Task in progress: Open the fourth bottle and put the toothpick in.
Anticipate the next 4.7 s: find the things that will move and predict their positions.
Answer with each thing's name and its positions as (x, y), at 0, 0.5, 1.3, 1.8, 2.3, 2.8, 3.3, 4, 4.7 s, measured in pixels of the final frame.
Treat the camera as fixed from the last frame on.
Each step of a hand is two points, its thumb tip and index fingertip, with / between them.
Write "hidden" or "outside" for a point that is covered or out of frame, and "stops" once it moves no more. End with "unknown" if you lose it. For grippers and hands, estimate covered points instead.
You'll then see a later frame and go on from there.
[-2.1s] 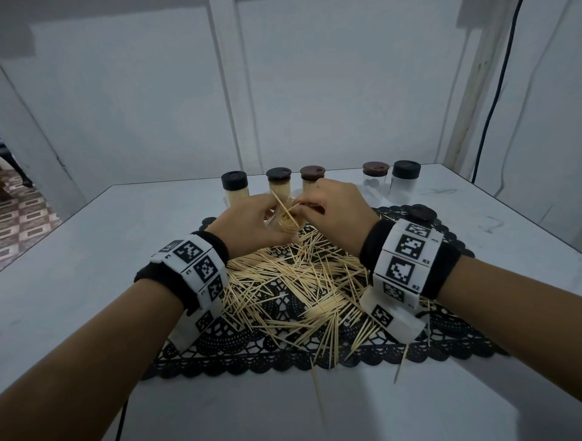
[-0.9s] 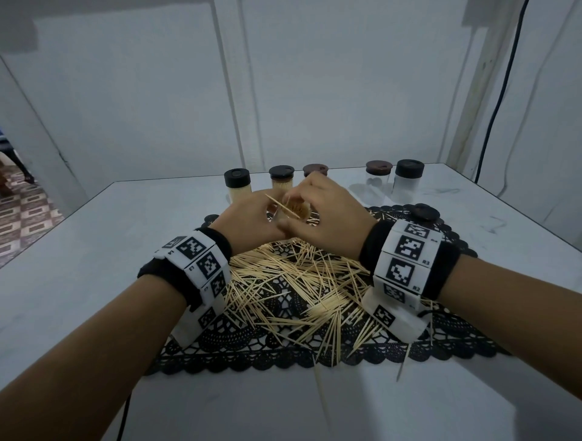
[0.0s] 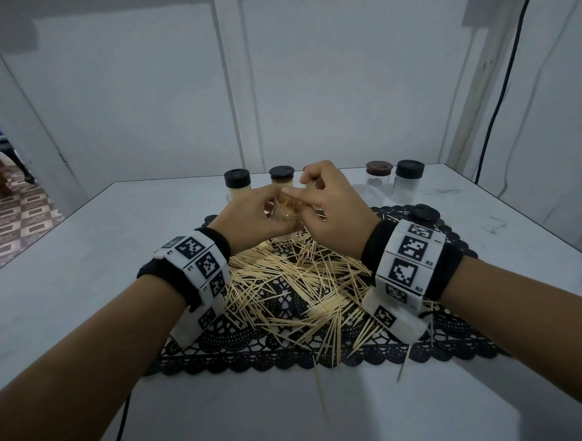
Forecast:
clear toothpick bottle: (286, 207) (284, 205) (285, 203) (288, 210) (287, 213) (289, 212) (288, 216) (311, 203) (362, 189)
black bottle lid: (425, 213) (425, 213) (425, 213) (421, 215) (419, 217) (319, 195) (294, 205) (320, 173) (360, 156)
left hand: (303, 221)/(298, 202) (297, 215)/(293, 193) (301, 216)/(291, 187) (303, 226)/(291, 195) (303, 226)/(291, 195) (304, 230)/(293, 199) (308, 237)/(299, 209) (308, 147)/(315, 175) (364, 173)/(370, 149)
right hand: (298, 200)/(282, 190) (296, 219)/(274, 187) (308, 197)/(288, 194) (327, 152)/(329, 158) (437, 228)/(402, 210) (317, 209)/(313, 182) (285, 207)/(287, 189) (315, 166)/(310, 193) (367, 133)/(362, 182)

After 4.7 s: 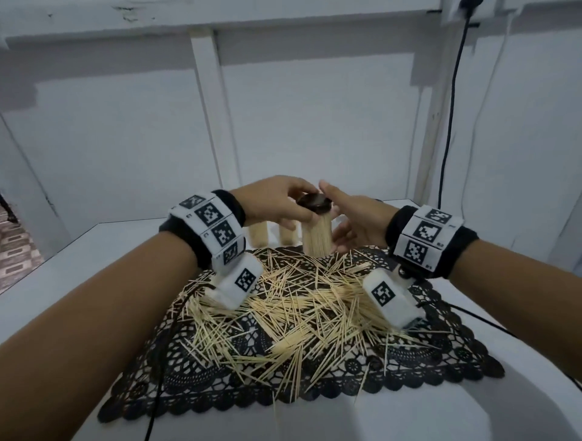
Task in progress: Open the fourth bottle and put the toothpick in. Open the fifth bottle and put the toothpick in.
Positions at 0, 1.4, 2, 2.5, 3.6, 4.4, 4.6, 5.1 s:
clear toothpick bottle: hidden (342, 200) (316, 192) (260, 213) (233, 264) stops
brown bottle lid: hidden (345, 180) (349, 193) hidden (380, 251) stops
left hand: (318, 217)/(325, 195) (331, 214)/(329, 188) (331, 210)/(315, 201) (282, 235)/(271, 209) (250, 280)/(243, 250) stops
right hand: (320, 182)/(322, 222) (328, 182)/(347, 180) (337, 181)/(347, 183) (368, 249)/(386, 251) (337, 363)/(338, 371) (274, 405)/(263, 406) (273, 390)/(270, 393) (317, 315)/(317, 312)

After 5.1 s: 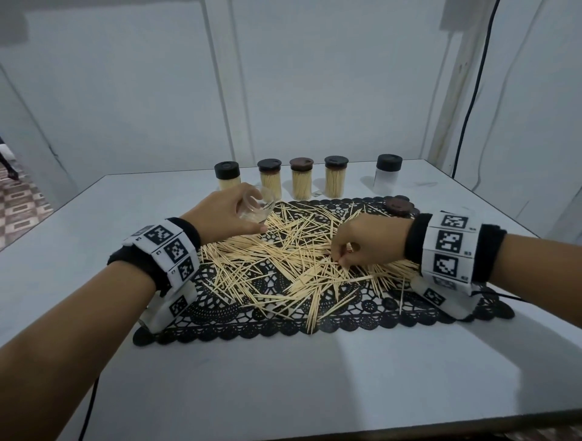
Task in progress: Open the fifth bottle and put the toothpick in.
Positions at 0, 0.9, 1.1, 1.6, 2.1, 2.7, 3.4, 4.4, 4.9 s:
bunch of toothpicks: hidden hidden hidden hidden hidden hidden (292, 250) (291, 233) (283, 171)
right hand: (334, 261)/(333, 259) (286, 252)/(288, 241) (281, 238)/(296, 236) (310, 284)/(294, 230) (310, 254)/(284, 223) (295, 268)/(319, 253) (293, 256)/(296, 252) (293, 242)/(302, 242) (275, 186)/(280, 187)

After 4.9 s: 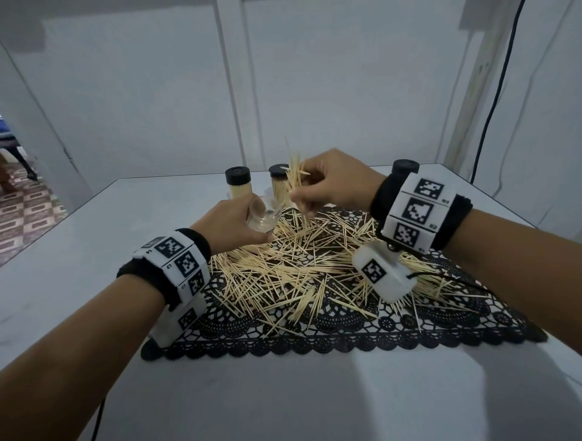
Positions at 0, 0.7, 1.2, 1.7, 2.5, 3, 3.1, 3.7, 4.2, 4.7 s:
clear toothpick bottle: (264, 214) (267, 222) stops
bunch of toothpicks: (296, 180) (273, 167) (276, 201) (274, 227) stops
bunch of toothpicks: hidden hidden hidden hidden (385, 262) (385, 262) (385, 262) (377, 259) (375, 257) (365, 249)
left hand: (275, 236)/(265, 211) (280, 245)/(271, 217) stops
right hand: (288, 195)/(294, 196) (265, 171)/(263, 171) (271, 207)/(273, 210) (283, 211)/(274, 213) (346, 233)/(346, 230) (384, 302)/(399, 267) (380, 301)/(392, 267) (365, 276)/(365, 254) (374, 270)/(392, 261) (360, 261)/(371, 249)

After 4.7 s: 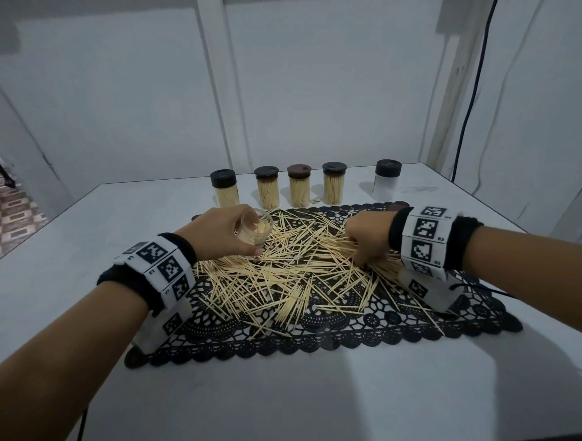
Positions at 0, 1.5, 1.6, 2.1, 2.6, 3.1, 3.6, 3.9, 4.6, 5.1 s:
bunch of toothpicks: (350, 247) (263, 193) (263, 203) (255, 218) (253, 221) (255, 226) (253, 226) (254, 227) (257, 231) (261, 234)
right hand: (346, 260)/(356, 248) (256, 206)/(256, 206) (254, 209)/(257, 211) (251, 221)/(257, 215) (253, 217)/(270, 225) (257, 216)/(254, 213) (260, 213)/(249, 214) (247, 213)/(254, 216) (249, 207)/(252, 199) (258, 200)/(257, 200)

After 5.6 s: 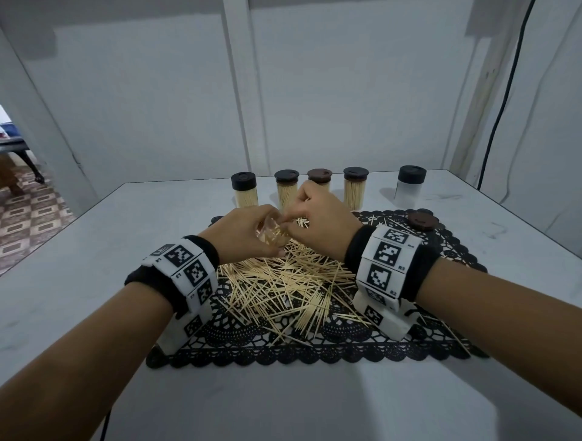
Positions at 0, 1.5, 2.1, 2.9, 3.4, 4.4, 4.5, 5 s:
clear toothpick bottle: (274, 232) (274, 225) (275, 223) (272, 219) (260, 200) stops
bunch of toothpicks: (277, 235) (278, 230) (281, 229) (280, 225) (267, 207) stops
left hand: (287, 252)/(280, 223) (286, 247)/(283, 219) (284, 243)/(285, 208) (281, 238)/(281, 205) (270, 218)/(258, 186) (272, 218)/(259, 187) stops
right hand: (278, 222)/(276, 220) (283, 222)/(273, 224) (311, 217)/(280, 216) (306, 223)/(274, 221) (285, 219)/(290, 216) (285, 235)/(292, 237) (291, 237)/(297, 239) (301, 265)/(291, 247)

